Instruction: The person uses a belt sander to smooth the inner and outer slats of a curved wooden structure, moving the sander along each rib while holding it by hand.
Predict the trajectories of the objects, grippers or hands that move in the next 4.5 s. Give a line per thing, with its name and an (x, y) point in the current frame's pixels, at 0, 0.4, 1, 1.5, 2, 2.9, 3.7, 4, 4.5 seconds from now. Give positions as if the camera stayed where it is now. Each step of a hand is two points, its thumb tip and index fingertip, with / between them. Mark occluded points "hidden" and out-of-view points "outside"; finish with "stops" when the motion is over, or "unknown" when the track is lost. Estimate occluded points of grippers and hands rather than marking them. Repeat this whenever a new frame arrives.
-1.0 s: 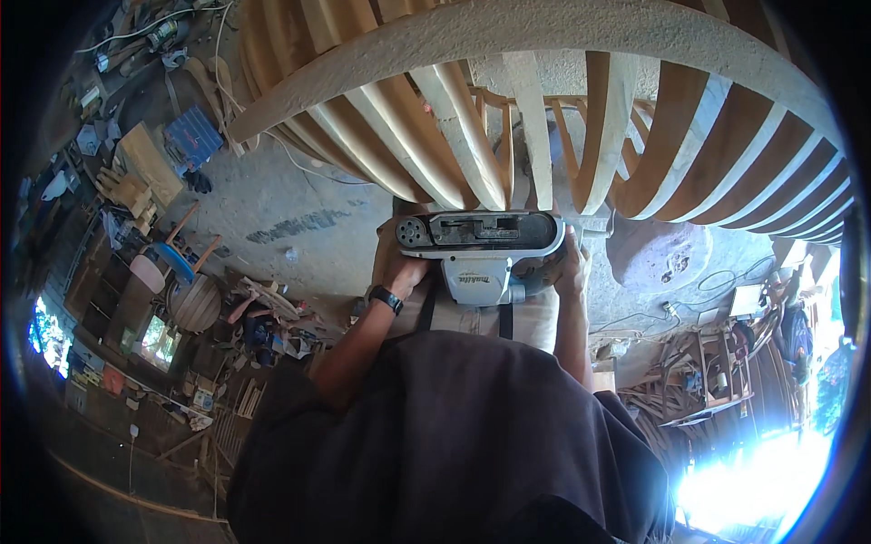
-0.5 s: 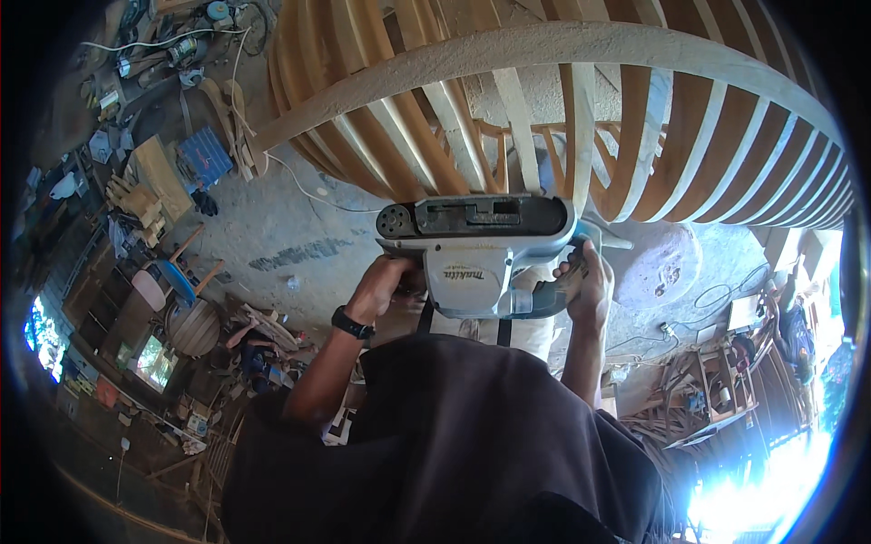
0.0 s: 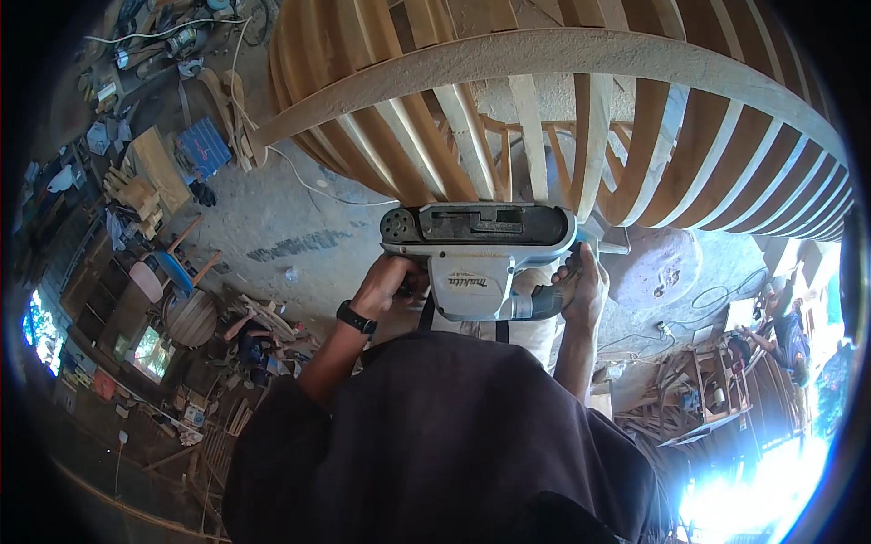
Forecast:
grey and teal Makita belt sander: (478, 256) (480, 261) (474, 236) (472, 234) (493, 258) (489, 220) (499, 225) (499, 251) (482, 240)
left hand: (418, 268)/(421, 268) (428, 261)/(430, 245) (399, 238)/(408, 253) (389, 240)/(393, 253) (433, 272)/(435, 261) (397, 212)/(408, 236) (399, 216)/(406, 237) (429, 253)/(432, 258) (409, 251)/(413, 261)
right hand: (588, 245)/(572, 247) (575, 244)/(563, 250) (595, 243)/(579, 238) (599, 242)/(582, 239) (603, 252)/(590, 252) (618, 250)/(613, 240) (620, 258)/(616, 249) (597, 261)/(598, 255) (590, 242)/(590, 238)

